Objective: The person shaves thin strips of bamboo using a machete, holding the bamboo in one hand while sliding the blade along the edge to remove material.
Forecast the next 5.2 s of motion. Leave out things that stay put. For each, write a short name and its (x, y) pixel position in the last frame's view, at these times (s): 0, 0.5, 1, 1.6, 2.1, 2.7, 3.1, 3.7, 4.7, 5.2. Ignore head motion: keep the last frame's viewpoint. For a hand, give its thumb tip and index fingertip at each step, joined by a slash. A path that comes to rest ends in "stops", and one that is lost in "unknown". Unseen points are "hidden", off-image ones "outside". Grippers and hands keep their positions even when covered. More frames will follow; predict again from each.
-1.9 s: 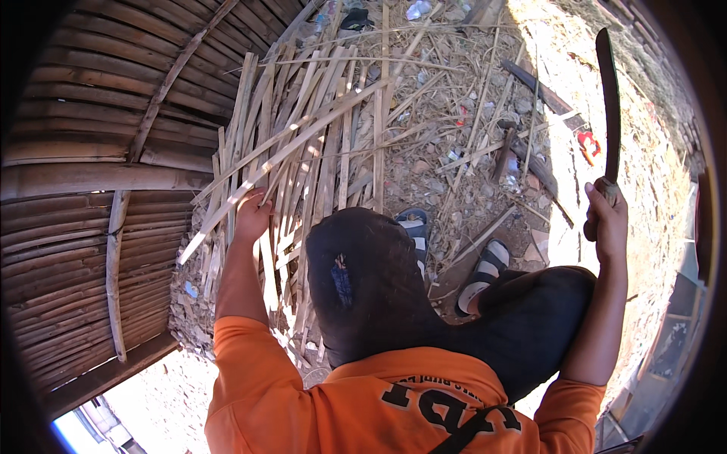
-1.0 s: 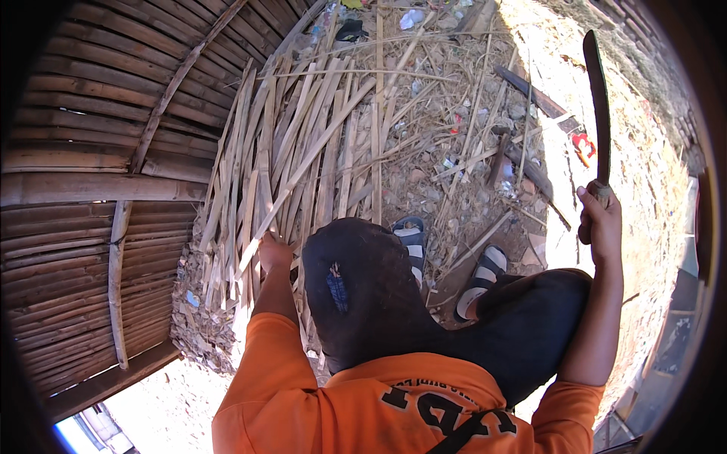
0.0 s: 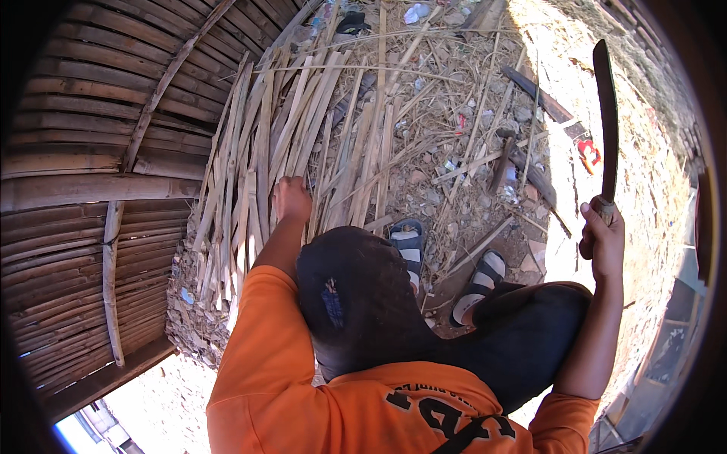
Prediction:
machete: (610, 144) (607, 143) (605, 143) (616, 141) (631, 152) (647, 150) hidden hidden hidden (454, 174)
flat bamboo strip: (265, 138) (267, 137) (270, 141) (190, 88) outside outside (475, 33) (526, 76) outside (507, 82)
left hand: (310, 188)/(302, 183) (298, 189)/(291, 185) (283, 199)/(277, 191) (204, 136)/(215, 124) (273, 37)/(286, 23) (448, 104)/(447, 93) (459, 136)/(458, 122) (473, 154)/(475, 141) (463, 82)/(451, 67) (372, 227)/(333, 212)
right hand: (584, 205)/(592, 211) (583, 202)/(590, 206) (582, 202)/(589, 208) (587, 205)/(594, 212) (600, 227)/(605, 229) (613, 235)/(612, 223) (657, 276)/(654, 251) unknown

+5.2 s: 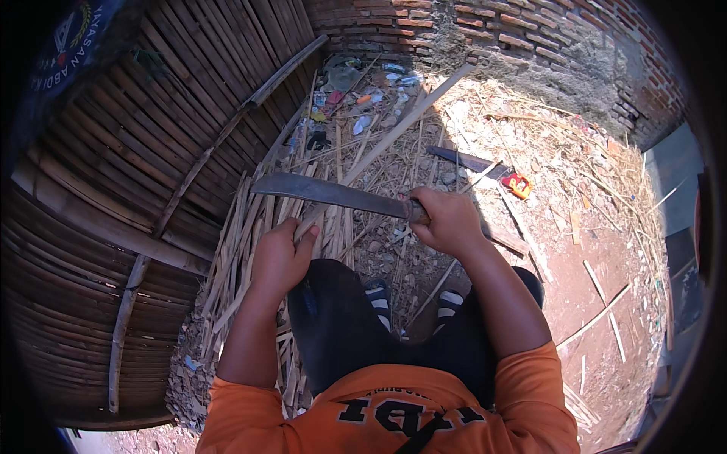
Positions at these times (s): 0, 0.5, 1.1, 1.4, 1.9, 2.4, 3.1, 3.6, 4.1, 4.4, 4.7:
machete: (352, 199) (371, 208) (439, 164) (370, 264) (368, 259) (380, 237) (376, 238) (372, 256) (369, 265) (460, 145) (376, 264)
flat bamboo strip: (377, 150) (401, 191) (388, 216) (403, 209) (398, 201) (383, 210) (378, 212) (383, 209) (389, 212) (390, 239) (392, 225)
left hand: (317, 231)/(299, 232) (354, 284)/(328, 287) (351, 314)/(324, 317) (361, 314)/(333, 320) (355, 310)/(329, 315) (344, 312)/(319, 316) (334, 317)/(312, 322) (336, 317)/(315, 321) (348, 316)/(326, 321) (350, 329)/(328, 333) (354, 325)/(333, 325)
right hand: (415, 225)/(418, 200) (426, 239)/(430, 222) (455, 221)/(457, 201) (427, 260)/(431, 244) (429, 260)/(431, 246) (435, 252)/(438, 237) (428, 255)/(427, 238) (430, 255)/(432, 236) (431, 259)/(428, 238) (474, 207)/(478, 194) (439, 259)/(436, 243)

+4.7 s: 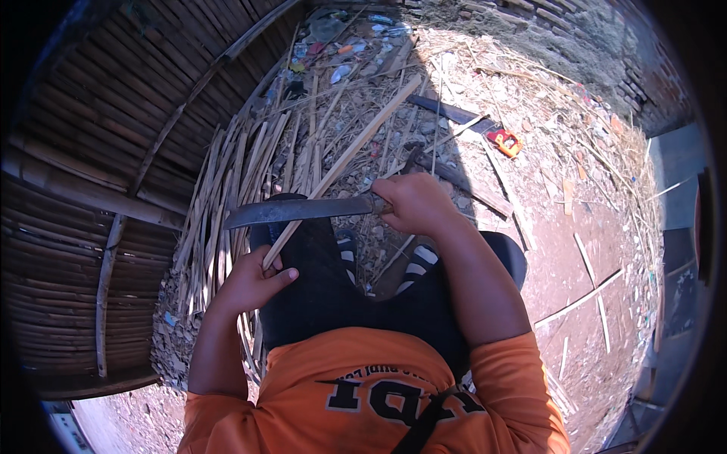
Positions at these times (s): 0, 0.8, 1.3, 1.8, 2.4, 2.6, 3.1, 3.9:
machete: (320, 208) (356, 119) (371, 112) (373, 107) (327, 148) (311, 203) (354, 119) (429, 88)
flat bamboo strip: (340, 166) (317, 163) (314, 166) (310, 168) (323, 145) (337, 151) (337, 172) (204, 163)
left hand: (294, 273)/(273, 272) (279, 274)/(260, 277) (279, 277)/(261, 280) (274, 277)/(254, 281) (274, 262)/(250, 260) (280, 258)/(255, 257) (301, 279)/(274, 274) (195, 234)/(169, 223)
right hand: (392, 206)/(389, 188) (403, 176)/(406, 160) (409, 169)/(415, 152) (408, 168)/(413, 149) (390, 188)/(391, 171) (378, 207)/(378, 191) (391, 178)/(394, 162) (429, 149)/(438, 146)

